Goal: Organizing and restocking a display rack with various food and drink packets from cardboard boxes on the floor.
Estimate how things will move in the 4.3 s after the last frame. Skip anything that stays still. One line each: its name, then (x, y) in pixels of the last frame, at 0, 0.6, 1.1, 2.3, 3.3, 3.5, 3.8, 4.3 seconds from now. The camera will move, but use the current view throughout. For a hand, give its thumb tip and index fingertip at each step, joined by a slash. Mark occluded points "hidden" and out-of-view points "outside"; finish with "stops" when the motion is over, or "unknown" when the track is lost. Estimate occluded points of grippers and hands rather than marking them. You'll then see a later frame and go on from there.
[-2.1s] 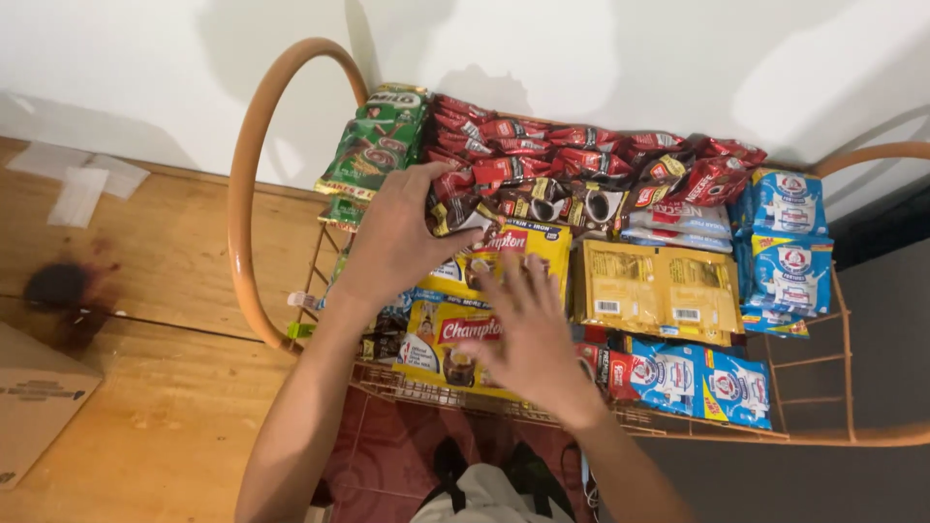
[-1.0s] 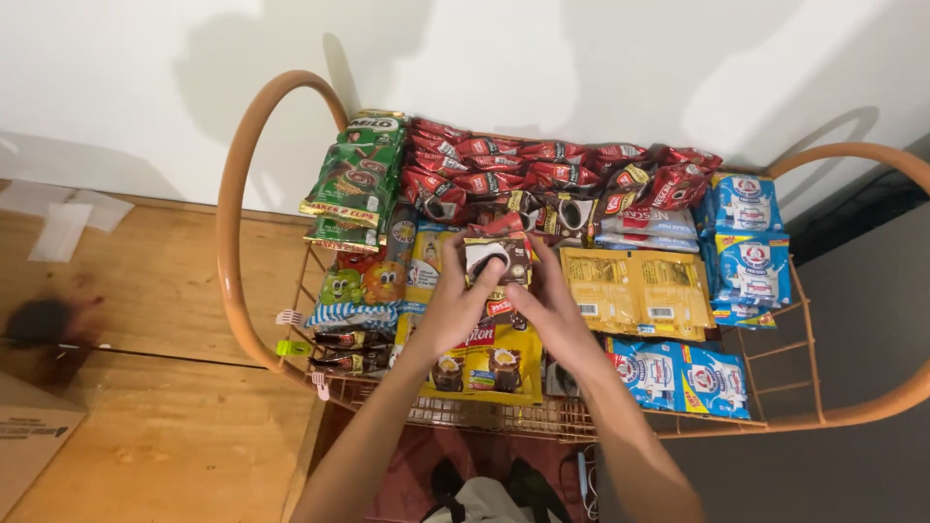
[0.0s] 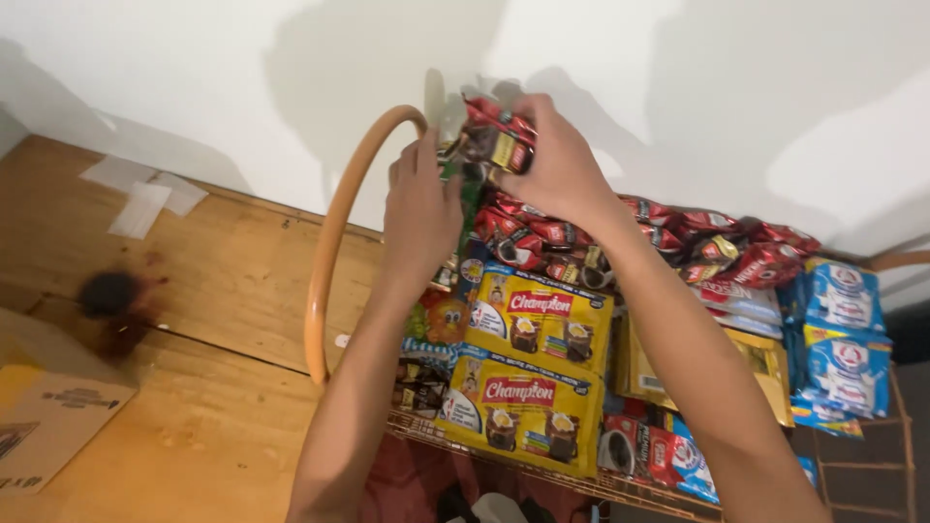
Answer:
bunch of brown and red coffee sachets: (497, 138) (444, 132) (441, 126) (446, 154) (446, 154) (446, 154) hidden hidden
left hand: (455, 180)/(430, 128) (444, 174)/(415, 138) (464, 196)/(437, 137) (458, 200)/(438, 156) (513, 515)/(538, 480) outside outside outside
right hand: (497, 178)/(521, 107) (462, 168)/(456, 101) (461, 146)/(453, 110) (509, 160)/(510, 110) outside/(572, 509) outside outside outside

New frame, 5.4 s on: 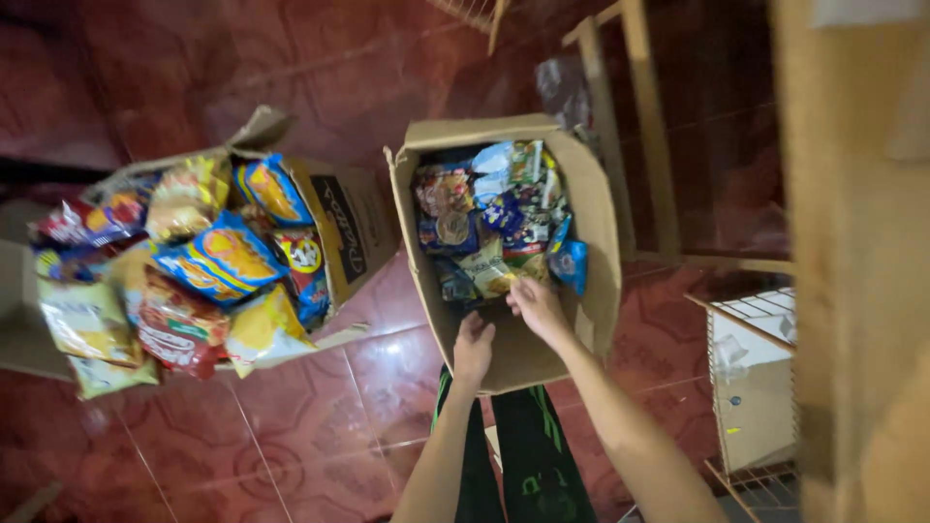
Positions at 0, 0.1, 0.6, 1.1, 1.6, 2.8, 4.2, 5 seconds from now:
dark blue packet with a cup picture: (452, 231) (452, 231) (465, 209) (494, 233) (516, 287) hidden hidden hidden
small blue Bear Brand milk sachets: (571, 266) (571, 266) (571, 266) (571, 266) (571, 266) (579, 240) (526, 294) (531, 315)
large blue Bear Brand milk pack: hidden hidden hidden hidden hidden hidden (589, 228) (550, 312)
left hand: (491, 325)/(475, 312) (493, 307)/(474, 296) (501, 280)/(484, 270) (492, 286)/(481, 280) (508, 285)/(482, 280) (513, 285)/(508, 279) (506, 272)/(503, 279) (514, 290)/(530, 280)
right hand: (513, 284)/(508, 288) (508, 261)/(506, 259) (464, 214)/(481, 204) (513, 240)/(509, 234) (537, 282)/(534, 277) (555, 250)/(554, 254) (601, 225)/(611, 204) (561, 304)/(548, 304)

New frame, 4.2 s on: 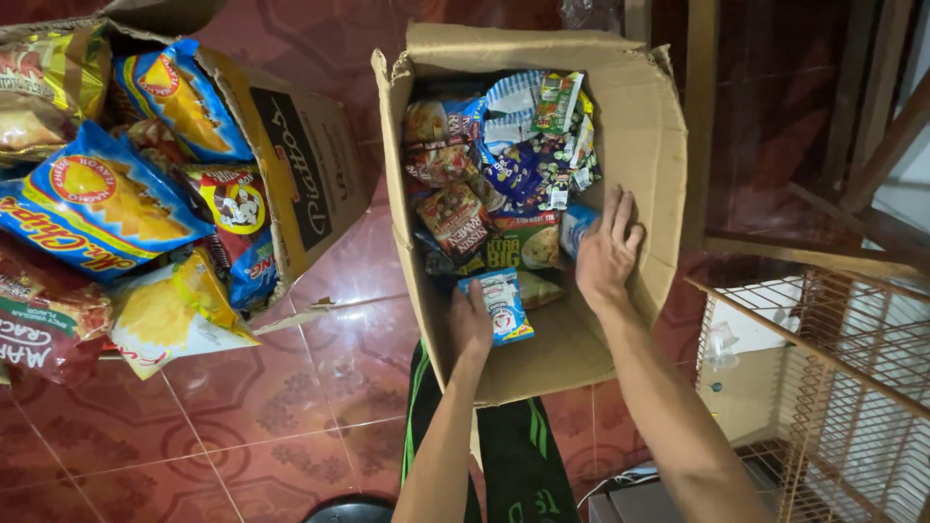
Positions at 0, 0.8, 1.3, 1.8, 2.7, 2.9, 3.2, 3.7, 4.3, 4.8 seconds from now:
small blue Bear Brand milk sachets: (498, 307) (505, 360) (540, 498) (524, 514) outside outside outside outside outside outside
large blue Bear Brand milk pack: (578, 231) (532, 383) (529, 469) (546, 466) outside outside outside outside outside outside
left hand: (474, 281)/(471, 287) (482, 322)/(504, 309) (514, 403)/(551, 392) (528, 420)/(560, 432) outside outside outside outside outside outside
right hand: (594, 228)/(608, 203) (547, 366)/(529, 364) (567, 453)/(571, 417) (577, 435)/(541, 430) outside outside outside outside outside outside

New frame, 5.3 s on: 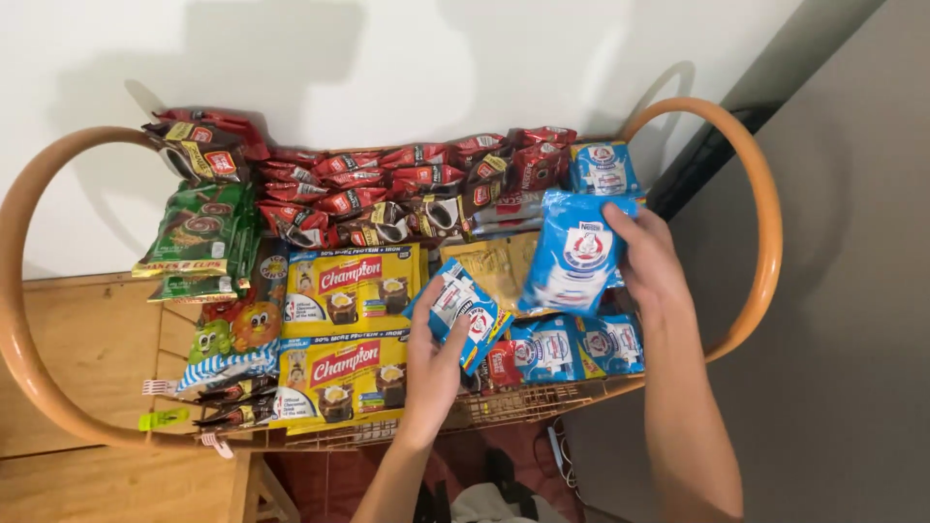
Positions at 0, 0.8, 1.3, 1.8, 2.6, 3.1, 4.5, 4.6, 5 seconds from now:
small blue Bear Brand milk sachets: (461, 312) (479, 301) (473, 287) (472, 247) (468, 245) (469, 248) hidden hidden hidden
large blue Bear Brand milk pack: (578, 253) (542, 239) (525, 241) (532, 229) (520, 229) (527, 234) hidden hidden hidden
left hand: (467, 320)/(444, 279) (471, 297)/(468, 269) (472, 282)/(450, 240) (468, 258)/(461, 216) (484, 265)/(470, 229) (483, 269)/(472, 238) outside outside outside
right hand: (610, 208)/(602, 202) (504, 244)/(524, 213) (509, 233)/(519, 201) (487, 300)/(481, 259) (513, 255)/(522, 223) (501, 264)/(514, 223) outside outside outside

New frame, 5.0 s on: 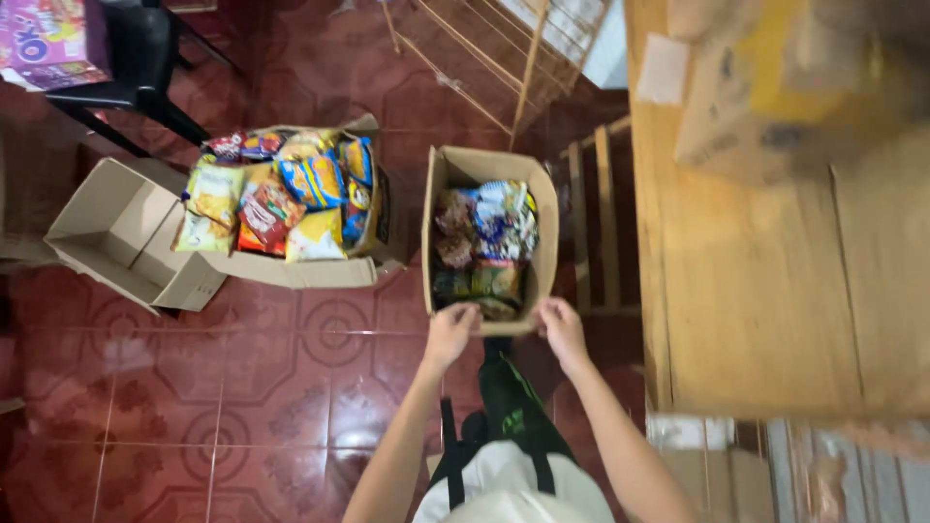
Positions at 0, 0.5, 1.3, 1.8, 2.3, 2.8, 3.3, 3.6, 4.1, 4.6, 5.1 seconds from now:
strip of yellow Birch Tree milk sachets: hidden hidden hidden hidden hidden hidden (502, 235) (517, 229) (558, 163) (492, 199) (544, 219)
small green snack packet: hidden (517, 188) (517, 188) (530, 185) (529, 220) (529, 220) (529, 220) (529, 220) (529, 220) hidden hidden
left hand: (473, 308)/(478, 307) (476, 263)/(478, 264) (479, 264)/(479, 265) (479, 260)/(479, 259) (478, 271)/(469, 264) (474, 275)/(463, 267) (485, 264)/(484, 257) (486, 269)/(489, 251) (441, 262)/(443, 249) (465, 186)/(472, 169) (502, 201)/(513, 185)
right hand: (544, 304)/(538, 302) (521, 267)/(519, 266) (512, 206)/(517, 195) (509, 194)/(505, 177) (505, 236)/(503, 230) (468, 249)/(472, 246) (511, 244)/(514, 245) (527, 238)/(530, 239) (564, 169)/(569, 145) (513, 189)/(517, 189) (600, 209)/(603, 221)

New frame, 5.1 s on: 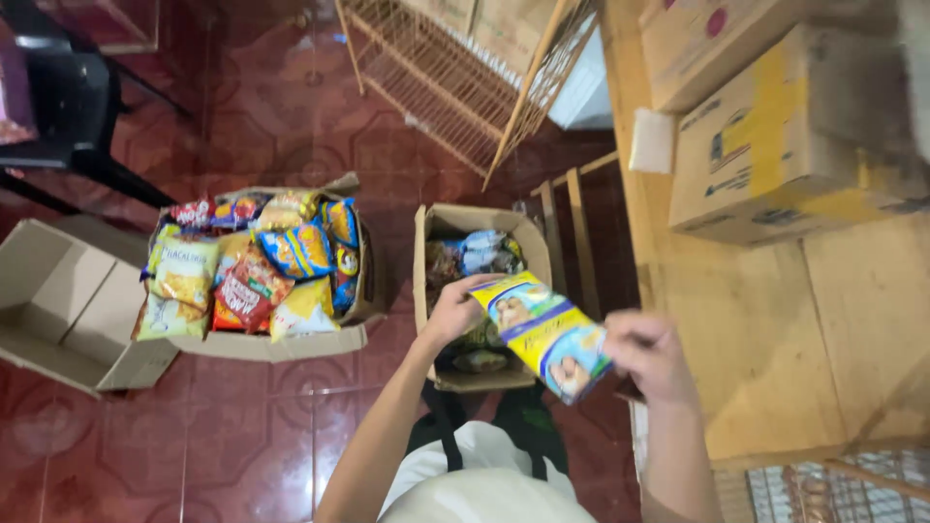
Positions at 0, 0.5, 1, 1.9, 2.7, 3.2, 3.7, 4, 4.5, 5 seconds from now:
strip of yellow Birch Tree milk sachets: (545, 334) (555, 320) (553, 309) (498, 236) (530, 275) (542, 280) (551, 270) (549, 261) (473, 305) (541, 296)
left hand: (491, 301)/(503, 282) (544, 299)/(556, 279) (529, 297)/(544, 260) (475, 235)/(495, 236) (517, 263)/(527, 259) (527, 261)/(532, 263) (538, 265)/(557, 264) (514, 261)/(563, 241) (404, 254)/(449, 249) (504, 288)/(517, 283)
right hand: (617, 339)/(621, 352) (549, 353)/(568, 296) (536, 318)/(540, 294) (517, 324)/(505, 313) (562, 344)/(564, 283) (513, 343)/(529, 317) (503, 339)/(502, 322) (501, 368)/(506, 343) (586, 318)/(572, 311) (593, 271)/(578, 258)

